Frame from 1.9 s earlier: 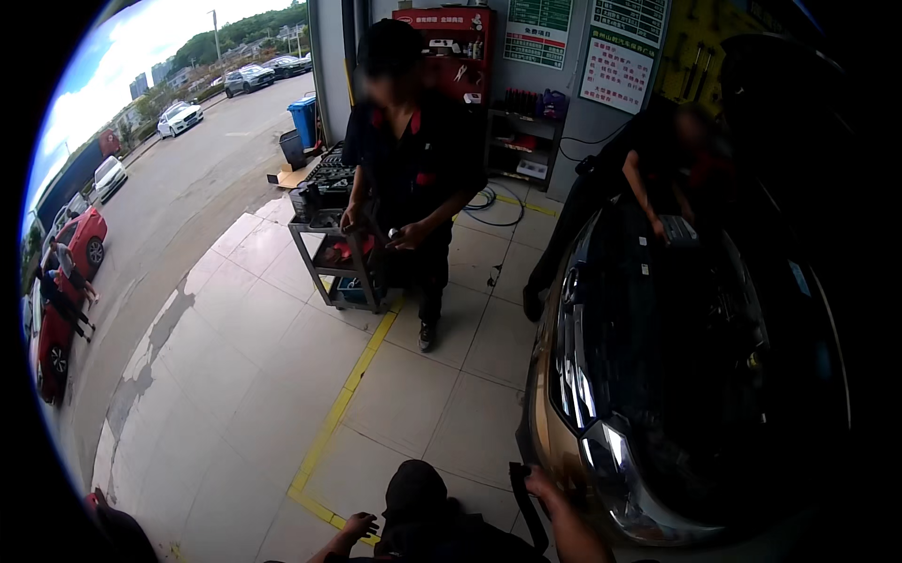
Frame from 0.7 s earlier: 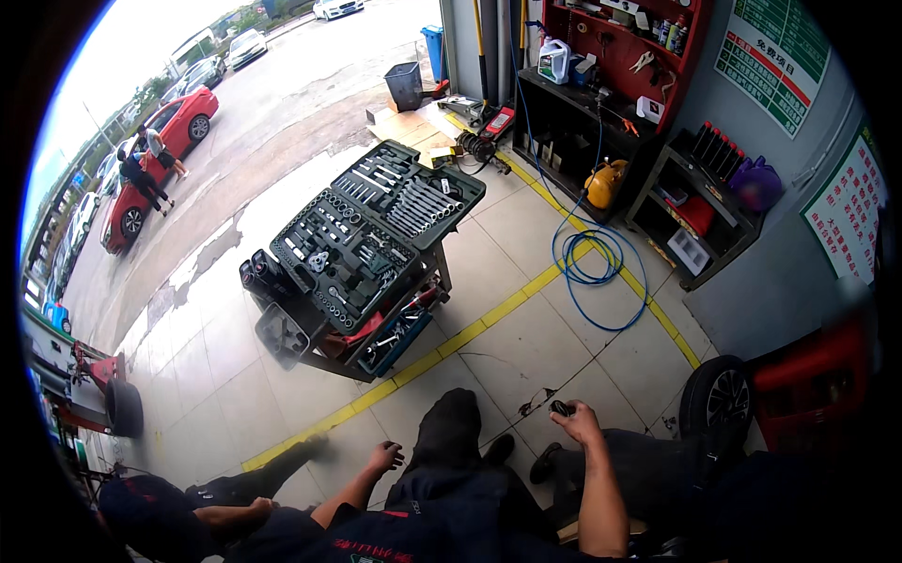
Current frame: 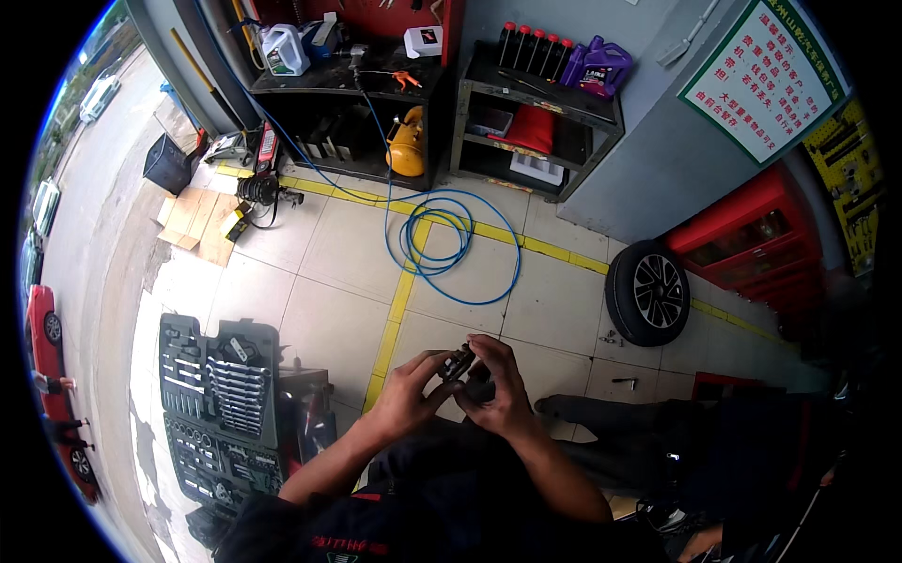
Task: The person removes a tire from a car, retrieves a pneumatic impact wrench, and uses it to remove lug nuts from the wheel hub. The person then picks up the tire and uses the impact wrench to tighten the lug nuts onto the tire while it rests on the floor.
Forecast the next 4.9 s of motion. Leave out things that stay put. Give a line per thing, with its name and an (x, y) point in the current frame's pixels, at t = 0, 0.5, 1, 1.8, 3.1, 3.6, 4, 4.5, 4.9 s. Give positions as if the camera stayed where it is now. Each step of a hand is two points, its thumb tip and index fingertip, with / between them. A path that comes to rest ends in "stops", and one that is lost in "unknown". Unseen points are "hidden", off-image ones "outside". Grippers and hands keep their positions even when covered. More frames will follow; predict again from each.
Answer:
round black wheel center cap: (457, 366) (634, 233) (709, 214) (712, 242) (656, 294) (653, 298) (650, 295) (629, 287) (602, 345)
left hand: (459, 387)/(455, 353) (621, 241)/(638, 206) (704, 202)/(713, 198) (715, 236)/(713, 244) (643, 271)/(639, 270) (650, 273)/(644, 274) (648, 275)/(643, 276) (637, 280)/(632, 282) (630, 274)/(625, 274)
right hand: (461, 388)/(476, 344) (629, 245)/(643, 223) (700, 218)/(712, 210) (708, 242)/(708, 250) (651, 287)/(657, 296) (647, 293)/(657, 302) (644, 289)/(651, 297) (624, 283)/(629, 291) (605, 344)/(595, 348)

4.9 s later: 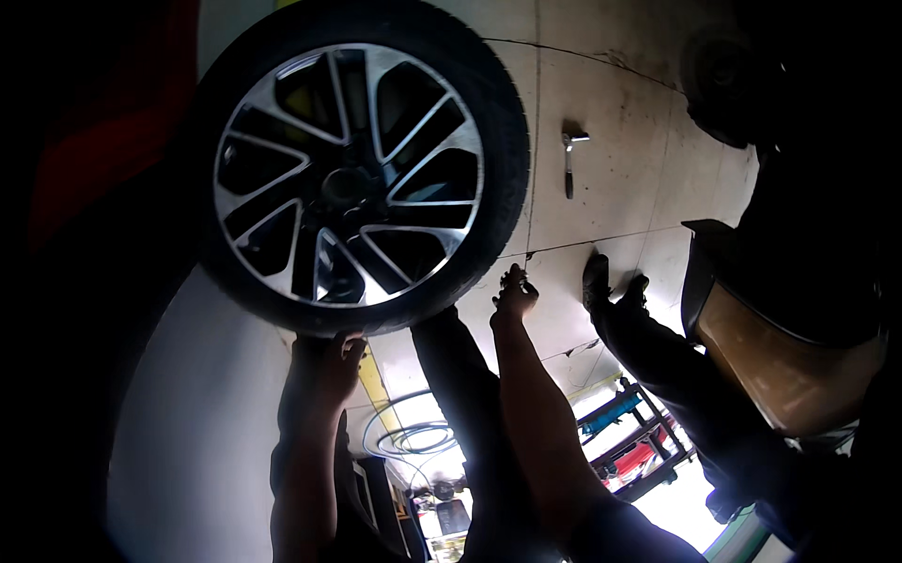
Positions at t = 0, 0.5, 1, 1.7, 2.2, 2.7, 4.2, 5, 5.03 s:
round black wheel center cap: (514, 280) (511, 262) stops
blue air hose: (413, 429) (413, 429) (413, 429) (413, 429) (413, 429) (413, 429) (405, 459) (423, 476) (424, 476)
left hand: (361, 343)/(361, 334) (372, 341)/(364, 327) (429, 459)/(423, 442) (534, 472)/(521, 464) (626, 440)/(620, 435) (599, 454)/(599, 446) (508, 517)/(510, 511) (486, 533)/(485, 527) (486, 532)/(485, 526)
right hand: (507, 263)/(516, 277) (476, 279)/(497, 278) (452, 482)/(454, 474) (463, 502)/(455, 494) (462, 507)/(457, 499) (478, 499)/(477, 489) (386, 546)/(383, 542) (413, 552)/(410, 550) (413, 552)/(411, 550)

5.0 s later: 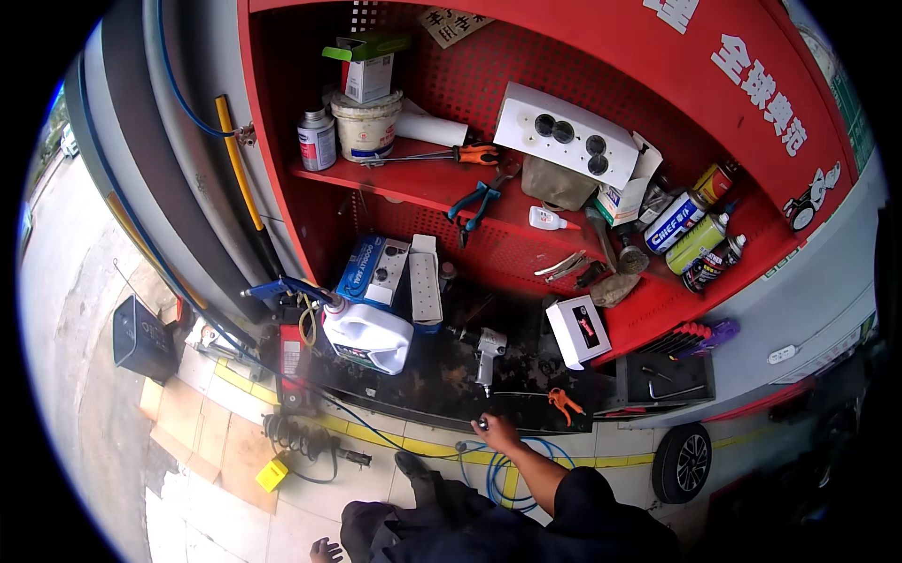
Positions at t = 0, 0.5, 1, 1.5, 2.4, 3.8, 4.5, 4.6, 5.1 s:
pneumatic grinder with wire cup brush: hidden hidden hidden (623, 225) (551, 533) outside outside outside outside
blue air hose: (517, 474) (535, 475) (523, 467) (529, 465) (544, 493) (536, 526) (549, 506) (552, 501) (564, 489)
left hand: (335, 533)/(327, 528) (469, 503)/(472, 482) (510, 456)/(514, 459) (504, 415)/(504, 420) (560, 480)/(568, 474) outside outside outside (594, 554)/(589, 547)
right hand: (474, 421)/(484, 422) (438, 486)/(451, 482) (588, 227)/(603, 215) (613, 237)/(625, 240) (564, 549)/(567, 525) outside outside outside (608, 560)/outside

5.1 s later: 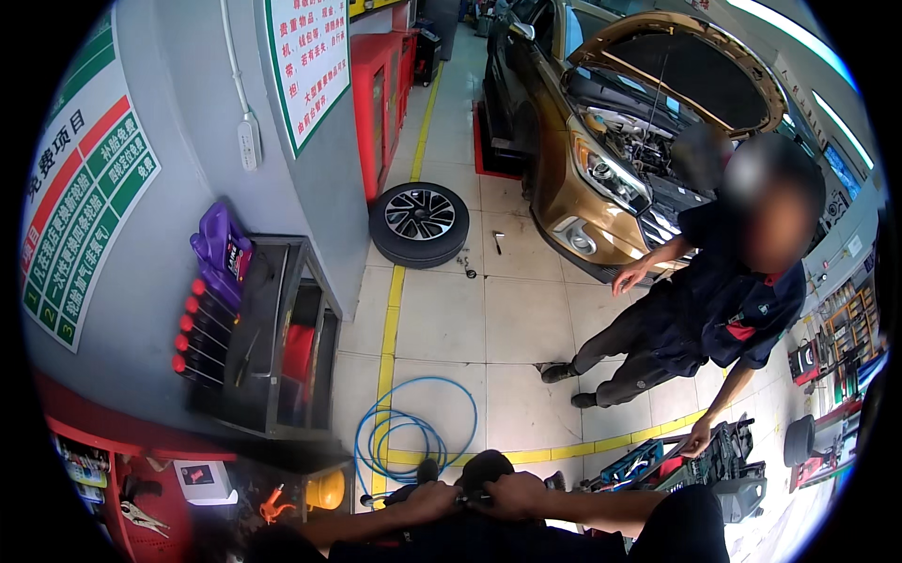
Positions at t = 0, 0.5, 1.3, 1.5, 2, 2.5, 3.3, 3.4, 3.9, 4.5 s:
pneumatic grinder with wire cup brush: (496, 494) (489, 359) (459, 149) (459, 121) (455, 113) (468, 131) (500, 153) (500, 149) (490, 133) (447, 113)
blue air hose: (406, 436) (408, 369) (406, 226) (407, 200) (409, 135) hidden hidden hidden hidden (431, 157)
left hand: (463, 507)/(456, 500) (455, 388)/(445, 386) (453, 175)/(445, 178) (456, 147)/(446, 150) (454, 138)/(445, 142) (462, 150)/(459, 152) (492, 174)/(487, 177) (494, 168)/(489, 171) (487, 143)/(482, 145) (461, 119)/(461, 121)
right hand: (471, 508)/(492, 498) (464, 379)/(471, 368) (460, 136)/(456, 145) (460, 103)/(456, 117) (452, 91)/(449, 105) (458, 122)/(462, 130) (495, 139)/(494, 149) (497, 138)/(495, 147) (484, 124)/(484, 132) (439, 111)/(441, 115)

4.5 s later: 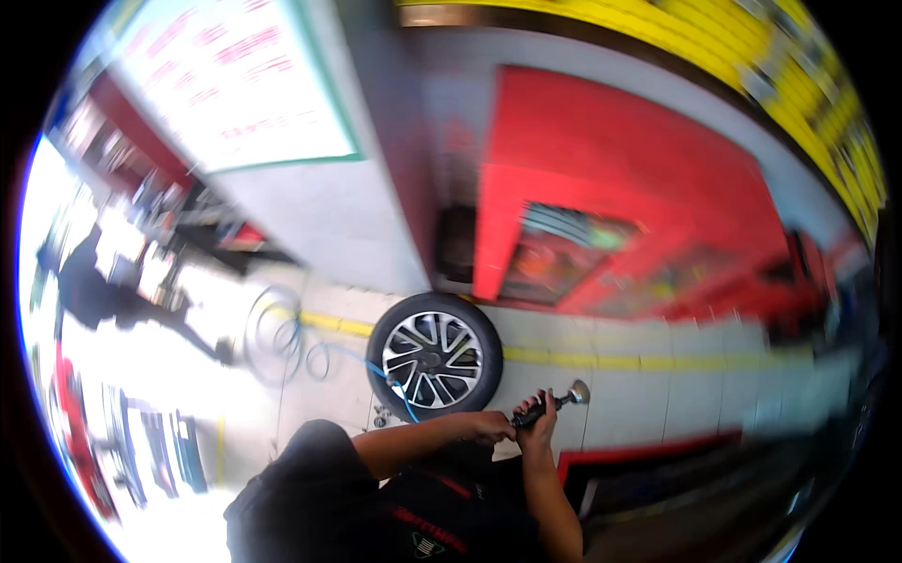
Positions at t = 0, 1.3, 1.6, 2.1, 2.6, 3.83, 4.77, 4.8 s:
pneumatic grinder with wire cup brush: (541, 408) (485, 482) (476, 482) (485, 500) stops
blue air hose: (292, 342) (338, 435) (357, 444) (374, 444) (366, 438) (363, 435) (371, 441) (371, 441)
left hand: (515, 437)/(501, 437) (506, 468)/(498, 461) (486, 476)/(478, 465) (489, 491)/(477, 478) (480, 493)/(470, 482) (473, 488)/(472, 481) (462, 482)/(470, 480) (462, 483)/(470, 480)
right hand: (551, 391)/(540, 394) (491, 494)/(491, 483) (485, 493)/(484, 483) (495, 508)/(489, 495) (491, 510)/(487, 498) stops

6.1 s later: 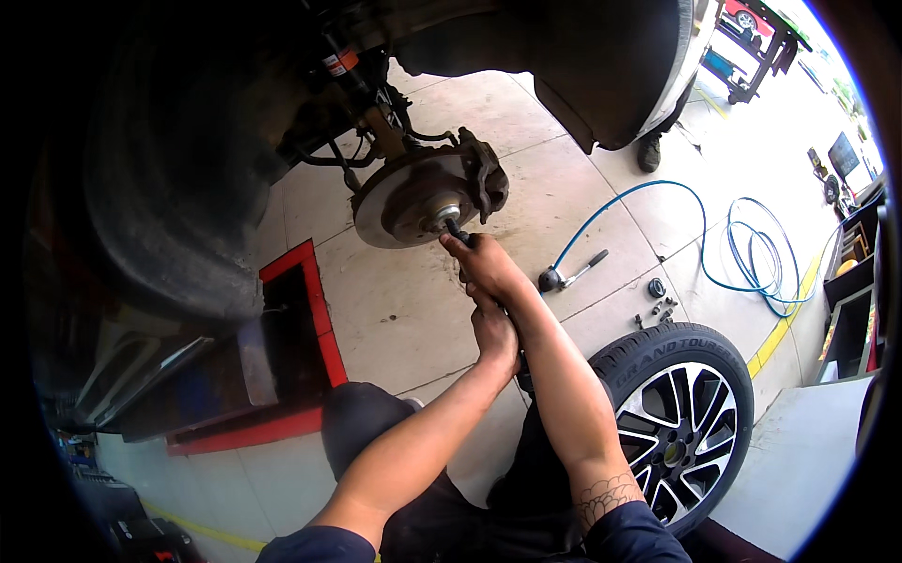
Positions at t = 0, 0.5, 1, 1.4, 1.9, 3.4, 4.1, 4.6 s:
pneumatic grinder with wire cup brush: (467, 248) (458, 250) (459, 252) (443, 257) (449, 254) (429, 251) (427, 273) (445, 270)
left hand: (479, 280)/(503, 294) (465, 286)/(492, 305) (460, 289)/(489, 303) (458, 292)/(481, 305) (456, 288)/(483, 298) (450, 297)/(465, 288) (450, 299)/(467, 295) (473, 288)/(487, 290)
right hand: (440, 237)/(463, 267) (431, 243)/(447, 262) (429, 243)/(446, 262) (416, 252)/(435, 265) (418, 249)/(436, 262) (408, 251)/(424, 264) (405, 273)/(421, 287) (420, 266)/(436, 283)

